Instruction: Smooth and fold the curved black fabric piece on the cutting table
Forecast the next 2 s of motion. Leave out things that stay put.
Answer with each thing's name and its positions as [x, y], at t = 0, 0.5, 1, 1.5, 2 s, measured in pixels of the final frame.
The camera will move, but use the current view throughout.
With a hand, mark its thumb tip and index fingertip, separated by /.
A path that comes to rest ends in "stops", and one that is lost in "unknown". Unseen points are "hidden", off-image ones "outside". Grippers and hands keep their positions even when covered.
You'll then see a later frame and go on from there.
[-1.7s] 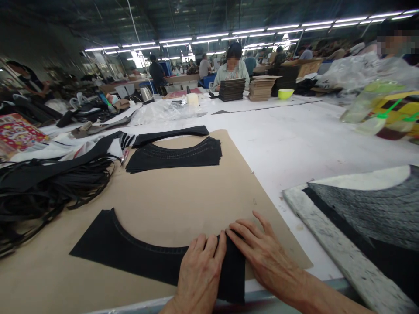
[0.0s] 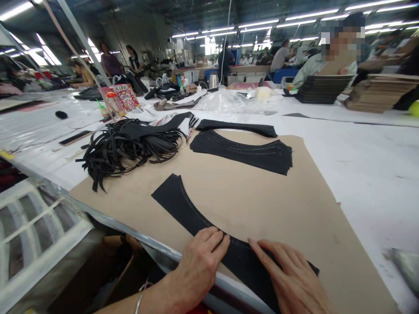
curved black fabric piece: [232, 256] [216, 241] [208, 233] [205, 230] [216, 238]
left hand: [219, 249]/[232, 238] [204, 234]/[216, 225] [178, 202]/[190, 195] [176, 196]/[185, 190] [168, 189]/[168, 179]

